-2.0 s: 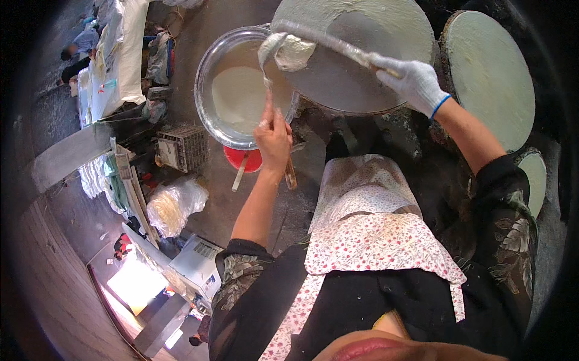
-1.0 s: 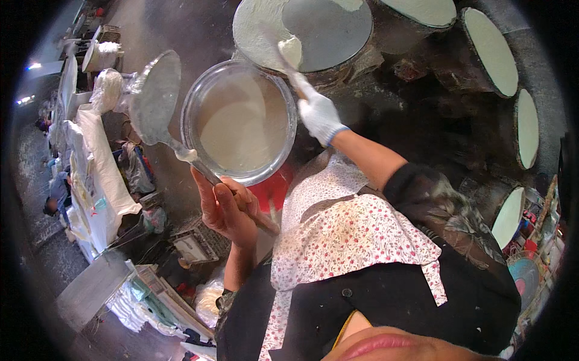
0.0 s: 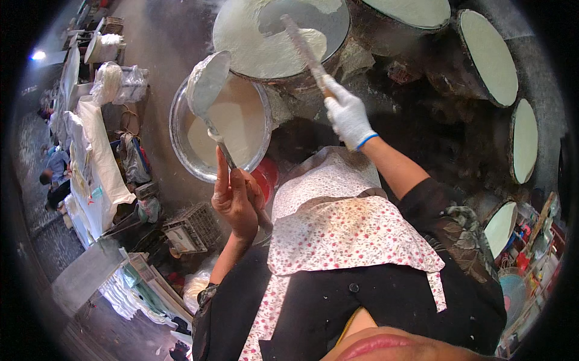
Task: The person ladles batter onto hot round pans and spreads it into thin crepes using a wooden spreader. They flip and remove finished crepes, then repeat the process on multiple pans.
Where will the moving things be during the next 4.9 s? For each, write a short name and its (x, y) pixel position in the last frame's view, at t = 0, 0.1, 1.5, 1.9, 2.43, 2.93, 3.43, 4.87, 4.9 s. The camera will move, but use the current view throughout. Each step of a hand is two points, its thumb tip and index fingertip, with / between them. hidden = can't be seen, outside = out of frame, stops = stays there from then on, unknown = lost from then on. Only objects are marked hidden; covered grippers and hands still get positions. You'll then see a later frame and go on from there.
metal ladle with wooden handle: (215, 134) (221, 130) (254, 86) (249, 81) (238, 100) (214, 123) (214, 141) (211, 44) (214, 41)
long flat spreader: (306, 52) (290, 69) (310, 10) (336, 14) (299, 6) (331, 21) (296, 21) (296, 53) (301, 53)
left hand: (237, 172)/(218, 147) (243, 168)/(222, 141) (277, 128)/(255, 101) (270, 127)/(251, 101) (257, 142)/(237, 116) (232, 158)/(214, 135) (232, 171)/(215, 152) (218, 74)/(210, 61) (221, 63)/(214, 52)
right hand: (332, 107)/(327, 87) (328, 106)/(319, 85) (345, 53)/(336, 43) (350, 49)/(352, 39) (332, 34)/(329, 26) (338, 54)/(341, 43) (326, 48)/(325, 38) (328, 70)/(321, 57) (334, 76)/(327, 61)

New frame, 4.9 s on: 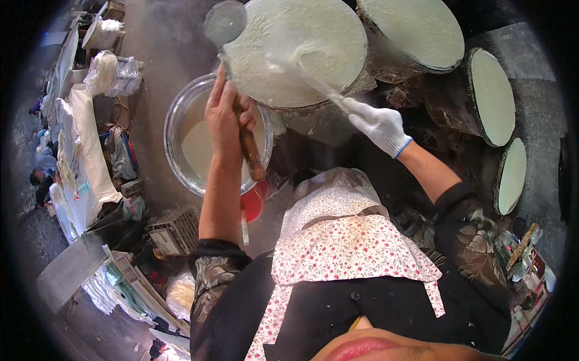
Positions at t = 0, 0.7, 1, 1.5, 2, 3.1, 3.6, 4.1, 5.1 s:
metal ladle with wooden handle: (223, 60) (253, 108) (223, 93) (235, 134) (318, 67) (338, 49) (307, 43) (257, 75) (207, 150)
long flat spreader: (312, 81) (293, 88) (361, 46) (358, 62) (383, 92) (365, 80) (367, 83) (380, 35) (195, 37)
left hand: (230, 88)/(222, 71) (245, 117)/(242, 133) (214, 119)/(218, 127) (227, 165)/(235, 141) (314, 85)/(312, 66) (345, 66)/(331, 49) (290, 65)/(296, 58) (245, 103)/(257, 82) (212, 179)/(209, 158)
right hand: (342, 111)/(337, 93) (330, 123)/(323, 111) (384, 96)/(377, 77) (369, 114)/(370, 99) (382, 143)/(388, 130) (373, 136)/(378, 124) (371, 131)/(375, 117) (391, 78)/(397, 65) (233, 23)/(227, 27)

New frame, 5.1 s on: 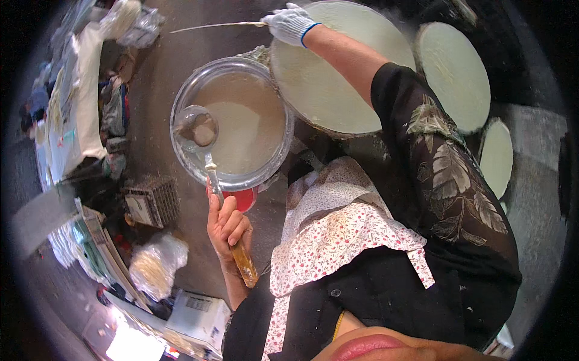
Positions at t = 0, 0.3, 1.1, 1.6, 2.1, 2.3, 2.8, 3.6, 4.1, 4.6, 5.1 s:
metal ladle with wooden handle: (210, 166) (217, 142) (452, 213) (459, 263) (468, 254) (468, 252) (466, 247) (428, 293) (424, 296) (427, 298) (430, 289)
long flat spreader: (224, 24) (271, 36) (439, 241) (452, 280) (454, 270) (460, 268) (456, 281) (384, 329) (384, 340) (402, 338) outside
thin round crepe: (462, 320) (462, 320) (462, 320) (456, 324) (459, 304) (460, 300) (454, 296) (398, 315) (396, 307) (400, 316) (388, 350)
thin round crepe: (385, 323) (385, 323) (385, 323) (385, 323) (385, 323) (385, 323) (385, 323) hidden hidden hidden outside
left hand: (210, 198)/(211, 175) (205, 176)/(217, 152) (442, 213)/(449, 214) (458, 270)/(459, 258) (471, 256)/(469, 247) (471, 254)/(468, 244) (469, 248)/(466, 242) (428, 297)/(428, 288) (422, 302)/(425, 291) (424, 309)/(428, 292) (429, 294)/(430, 282)
right hand: (270, 22)/(262, 24) (319, 92)/(314, 74) (403, 254)/(416, 248) (420, 282)/(433, 282) (426, 278)/(429, 277) (433, 279)/(433, 280) (434, 285)/(431, 287) (365, 326)/(371, 325) (378, 336)/(373, 335) (399, 337)/(398, 336) outside

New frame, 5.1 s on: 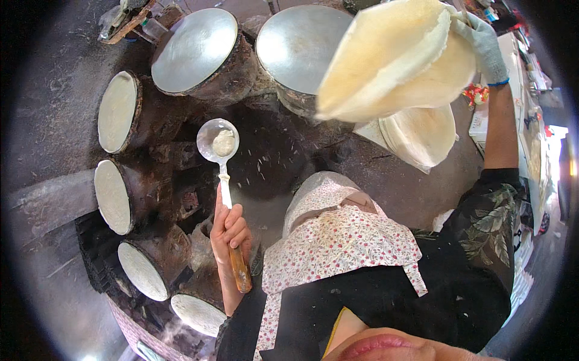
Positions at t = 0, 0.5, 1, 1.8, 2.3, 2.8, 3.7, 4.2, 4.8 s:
metal ladle with wooden handle: (223, 177) (222, 170) (223, 172) (223, 248) (273, 282) (259, 291) (258, 347) (193, 338) (149, 25)
long flat spreader: (455, 15) (363, 117) (359, 145) (266, 121) (247, 280) (254, 285) (222, 348) (148, 266) (298, 12)
thin round crepe: (439, 81) (405, 90) (386, 72) stops
left hand: (221, 207)/(220, 185) (215, 200)/(217, 177) (214, 202)/(217, 179) (233, 266)/(228, 249) (281, 281)/(275, 282) (262, 290)/(268, 292) (272, 346)/(279, 349) (205, 338)/(196, 337) (142, 48)/(136, 61)
right hand: (451, 20)/(444, 17) (408, 126)/(411, 124) (393, 155)/(394, 150) (322, 133)/(301, 120) (253, 264)/(248, 263) (263, 274)/(258, 272) (236, 326)/(224, 330) (194, 255)/(169, 250) (308, 77)/(310, 50)

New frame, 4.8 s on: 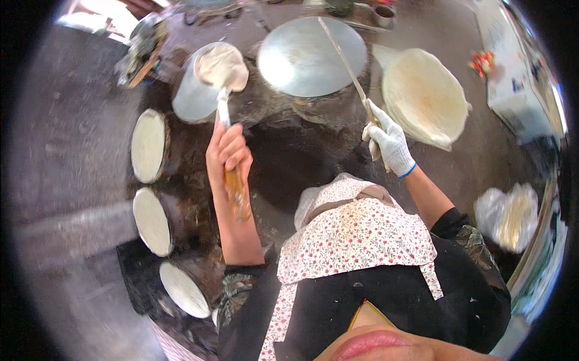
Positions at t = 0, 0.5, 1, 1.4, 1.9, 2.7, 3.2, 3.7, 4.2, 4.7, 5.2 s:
metal ladle with wooden handle: (223, 97) (326, 58) (314, 40) (264, 53) (245, 81) (262, 83) (253, 88) (238, 110) (235, 114) (240, 112) (238, 108)
long flat spreader: (348, 68) (376, 101) (352, 86) (347, 74) (335, 54) (346, 58) (315, 51) (334, 48) (298, 54) (292, 64) (319, 57)
left hand: (220, 120)/(221, 135) (325, 74)/(327, 60) (310, 60)/(313, 44) (259, 72)/(269, 68) (246, 99)/(253, 101) (279, 98)/(272, 101) (274, 101)/(269, 101) (261, 123)/(254, 124) (256, 128)/(249, 123) (247, 131)/(248, 120) (243, 126)/(244, 116)
right hand: (371, 130)/(366, 103) (368, 143)/(375, 123) (334, 120)/(347, 117) (334, 101)/(346, 95) (333, 87)/(342, 78) (337, 83)/(346, 76) (325, 77)/(328, 67) (332, 74)/(332, 66) (318, 73)/(317, 68) (322, 78)/(318, 71) (327, 59)/(328, 56)

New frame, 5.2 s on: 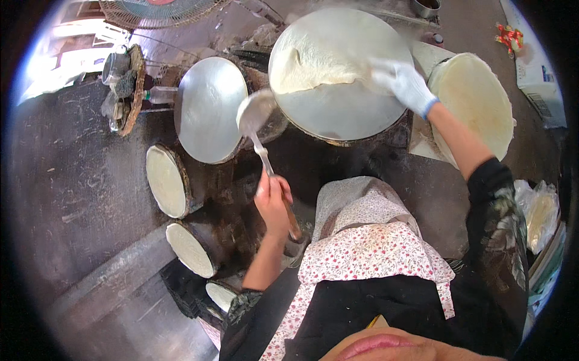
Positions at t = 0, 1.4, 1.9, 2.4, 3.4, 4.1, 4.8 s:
metal ladle with wooden handle: (261, 151) (174, 173) (193, 178) (211, 170) (246, 180) (267, 163) (298, 96)
long flat spreader: (357, 65) (244, 84) (276, 87) (287, 109) (363, 108) (395, 105) (383, 102)
left hand: (274, 177)/(272, 159) (198, 196)/(187, 170) (204, 202)/(200, 182) (217, 198)/(214, 175) (250, 208)/(255, 191) (268, 198)/(272, 170) (293, 117)/(303, 107)
right hand: (370, 72)/(367, 62) (268, 130)/(265, 100) (289, 132)/(291, 106) (304, 150)/(309, 128) (358, 157)/(360, 137) (378, 155)/(388, 140) (384, 143)/(388, 128)

